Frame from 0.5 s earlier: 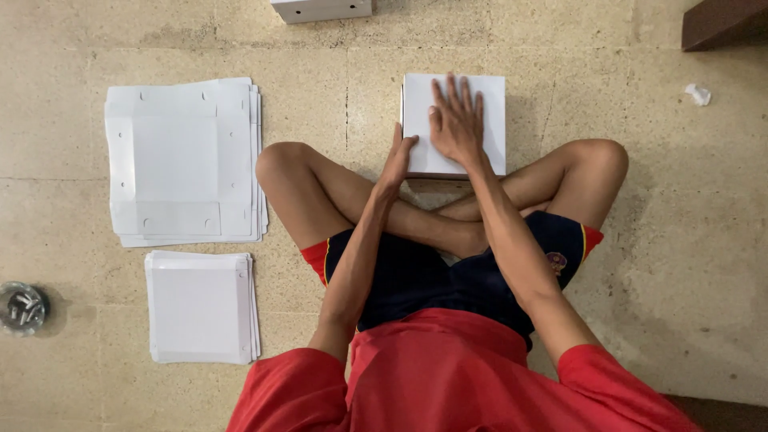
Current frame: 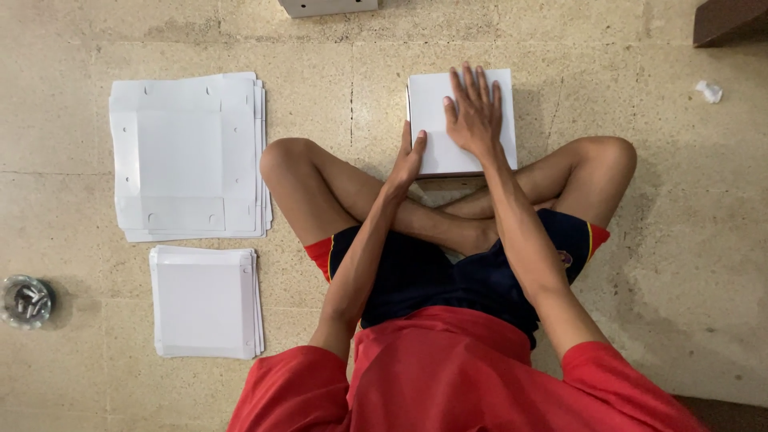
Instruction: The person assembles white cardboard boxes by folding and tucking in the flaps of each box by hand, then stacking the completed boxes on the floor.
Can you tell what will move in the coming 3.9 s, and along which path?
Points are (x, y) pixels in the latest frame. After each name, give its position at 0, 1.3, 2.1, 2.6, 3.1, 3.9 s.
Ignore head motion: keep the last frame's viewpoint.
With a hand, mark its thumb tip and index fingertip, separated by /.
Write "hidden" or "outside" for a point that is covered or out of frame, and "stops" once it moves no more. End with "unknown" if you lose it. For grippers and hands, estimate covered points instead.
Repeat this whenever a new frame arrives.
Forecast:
white cardboard box: (462, 122) (461, 122) (467, 93) (450, 117) (464, 96) (462, 108)
left hand: (421, 131)/(407, 120) (420, 130)/(404, 121) (415, 121)/(424, 121) (436, 130)/(429, 117) (381, 124)/(410, 125) (427, 133)/(397, 117)
right hand: (444, 97)/(454, 67) (424, 109)/(428, 78) (521, 126)/(495, 123) (488, 131)/(489, 120) (502, 107)/(509, 114) (488, 123)/(521, 102)

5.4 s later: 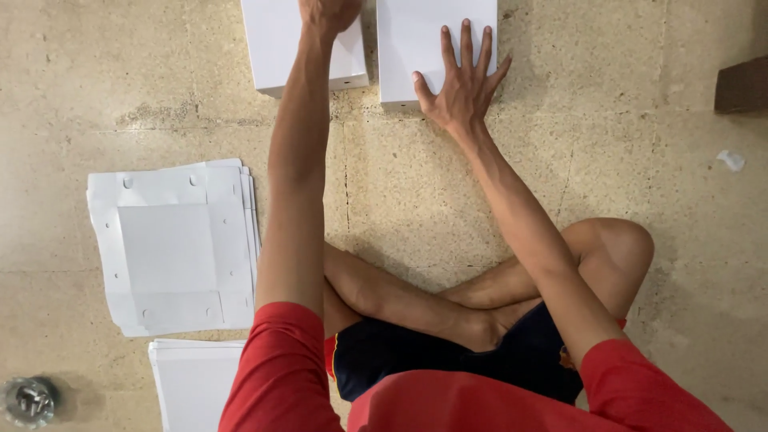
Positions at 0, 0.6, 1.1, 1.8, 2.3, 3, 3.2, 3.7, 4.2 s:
white cardboard box: (437, 48) (428, 41) (429, 40) (439, 35) (423, 21) stops
right hand: (415, 72)/(446, 25) (405, 56)/(435, 7) (405, 53)/(434, 5) (414, 52)/(438, 8) (511, 168)/(530, 130) (512, 231)/(543, 203) (511, 232)/(540, 203) (457, 217)/(481, 186) (306, 207)/(318, 175)

